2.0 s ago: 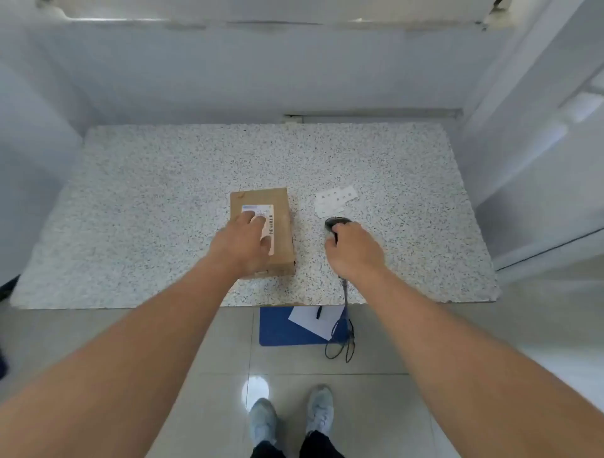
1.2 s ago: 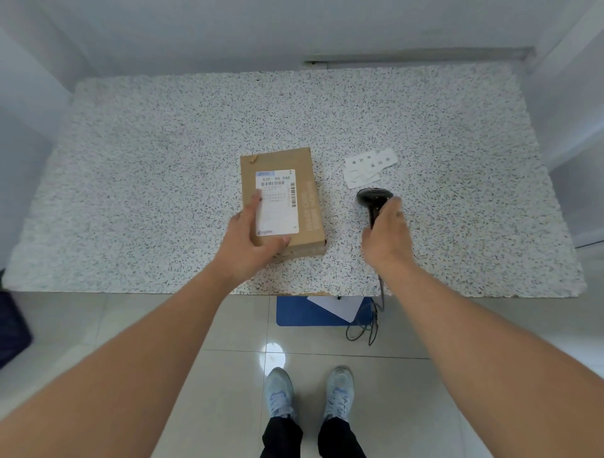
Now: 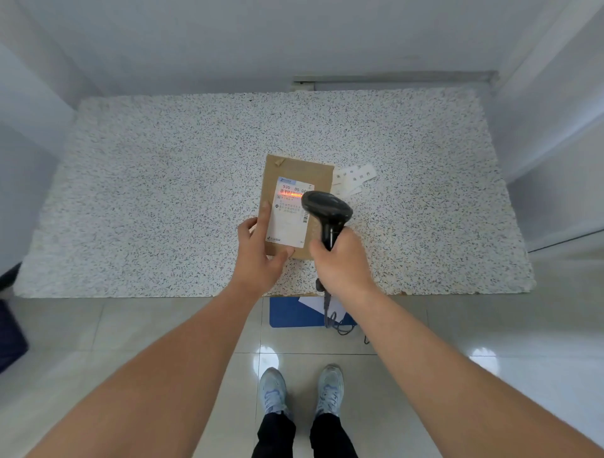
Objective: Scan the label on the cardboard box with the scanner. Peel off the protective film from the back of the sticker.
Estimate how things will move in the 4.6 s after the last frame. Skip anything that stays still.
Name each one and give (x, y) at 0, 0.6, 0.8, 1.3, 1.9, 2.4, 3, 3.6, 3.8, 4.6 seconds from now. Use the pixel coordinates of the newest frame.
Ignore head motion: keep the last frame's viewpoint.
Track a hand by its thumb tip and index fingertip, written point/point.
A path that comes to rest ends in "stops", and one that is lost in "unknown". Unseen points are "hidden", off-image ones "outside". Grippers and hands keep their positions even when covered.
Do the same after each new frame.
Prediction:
cardboard box: (295, 207) (294, 206) (294, 206) (284, 209) (282, 209) (281, 208) (282, 218) stops
black barcode scanner: (328, 223) (327, 225) (329, 224) (350, 220) (365, 225) (367, 229) (367, 234) stops
white printed sticker: (361, 174) (361, 174) (361, 174) (361, 174) (361, 174) (361, 174) (355, 171) (349, 173) (350, 172) (371, 121)
left hand: (287, 251)/(261, 202) (288, 250)/(262, 201) (289, 249)/(262, 200) (282, 245)/(253, 203) (283, 242)/(254, 200) (323, 213)/(313, 176) (342, 176)/(342, 163) (336, 174)/(332, 175) (337, 166)/(338, 167) (365, 120)/(366, 122)
right hand: (313, 239)/(320, 245) (311, 241)/(319, 246) (315, 241)/(322, 246) (343, 234)/(353, 231) (359, 233)/(372, 230) (360, 212)/(380, 218) (362, 175)/(364, 169) (353, 177)/(358, 173) (357, 169)/(361, 167) (379, 115)/(378, 109)

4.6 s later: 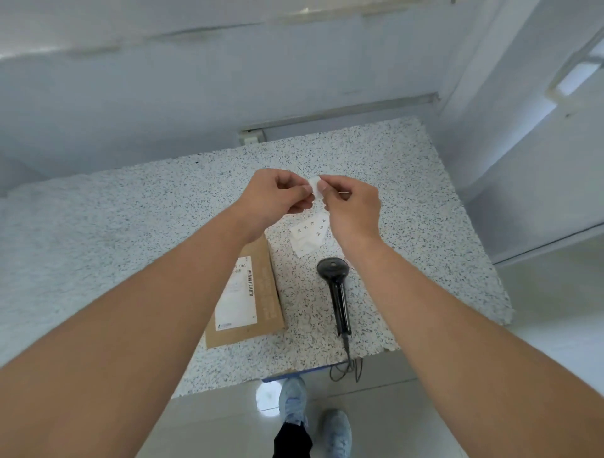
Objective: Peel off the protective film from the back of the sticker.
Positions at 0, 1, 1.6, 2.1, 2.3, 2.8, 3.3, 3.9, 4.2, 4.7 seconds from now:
white printed sticker: (315, 187) (319, 139) hidden hidden hidden hidden (194, 203) (241, 290) (262, 285) (253, 234)
left hand: (307, 193)/(308, 194) (301, 182)/(308, 176) unknown
right hand: (320, 185)/(319, 177) (339, 128)/(337, 102) unknown

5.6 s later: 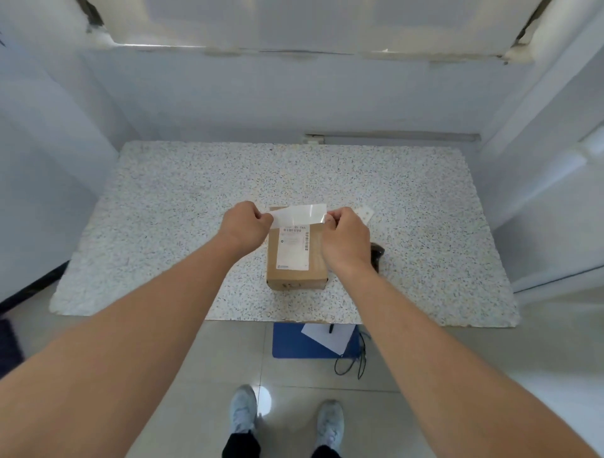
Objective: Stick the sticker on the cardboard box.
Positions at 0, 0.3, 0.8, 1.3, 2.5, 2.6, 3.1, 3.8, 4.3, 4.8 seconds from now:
sticker backing film: (279, 218) (268, 232) (252, 252) stops
left hand: (264, 214)/(259, 223) (241, 226)/(234, 236) (271, 212)/(271, 215) (306, 212)/(301, 218) (289, 203)/(285, 205) (291, 203)/(285, 207) (295, 207)/(288, 210) (293, 208)/(289, 210) (292, 208)/(289, 212) (295, 209)/(282, 210)
right hand: (333, 213)/(328, 215) (320, 226)/(315, 229) (318, 216)/(319, 222) (310, 217)/(313, 225) (316, 207)/(314, 210) (316, 208)/(313, 211) (318, 209)/(315, 211) (317, 208)/(317, 210) (318, 209)/(321, 206) (315, 206)/(321, 206)

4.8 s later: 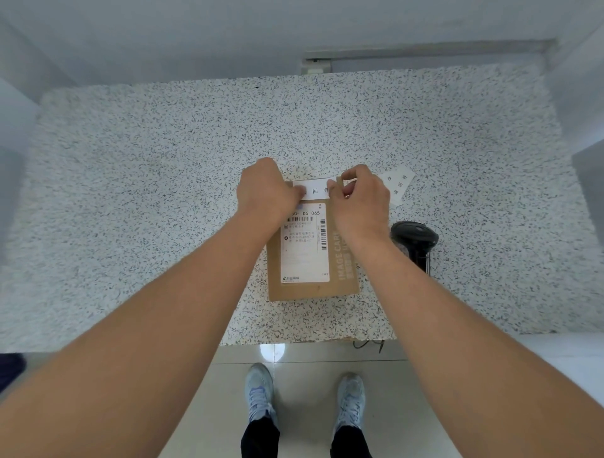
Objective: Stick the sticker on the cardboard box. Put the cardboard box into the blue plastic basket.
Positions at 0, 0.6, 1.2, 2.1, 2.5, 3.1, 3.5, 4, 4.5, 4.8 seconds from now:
cardboard box: (311, 241) (311, 241) (310, 240) (308, 245) (310, 246) (244, 212) hidden hidden hidden hidden
white printed sticker: (315, 190) (311, 189) (312, 191) (315, 200) (315, 201) (226, 58) hidden hidden hidden hidden
left hand: (302, 185)/(282, 189) (286, 177)/(273, 187) (291, 209)/(288, 199) (305, 284)/(296, 243) (306, 286)/(295, 245) (253, 302)/(202, 213) unknown
right hand: (333, 180)/(342, 178) (338, 172)/(345, 175) (336, 199)/(338, 178) (318, 286)/(325, 245) (321, 284)/(329, 245) (287, 286)/(290, 198) unknown

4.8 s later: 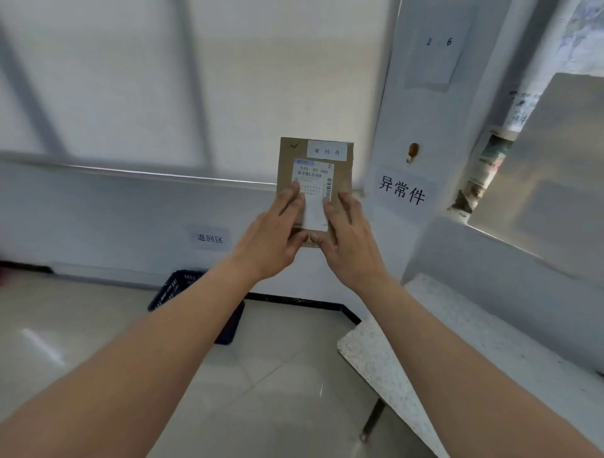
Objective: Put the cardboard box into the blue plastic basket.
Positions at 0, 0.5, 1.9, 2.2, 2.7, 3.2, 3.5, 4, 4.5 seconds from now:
cardboard box: (314, 192) (176, 187) (138, 204) (140, 213) (158, 245) (177, 279) (183, 288) (186, 297) (187, 298)
white printed sticker: (327, 150) (181, 156) (147, 190) (150, 199) (168, 234) (186, 269) (191, 277) (193, 286) (194, 287)
left hand: (306, 234)/(301, 195) (171, 219)/(166, 189) (127, 216)/(133, 204) (126, 221)/(136, 211) (144, 254)/(153, 245) (166, 289)/(173, 279) (174, 296)/(181, 286) (179, 304)/(185, 294) (178, 308)/(184, 297)
right hand: (316, 235)/(329, 202) (178, 219)/(190, 196) (132, 218)/(145, 208) (133, 225)/(146, 216) (151, 256)/(162, 248) (173, 292)/(179, 281) (183, 300)/(188, 289) (186, 307)/(193, 296) (188, 309)/(192, 299)

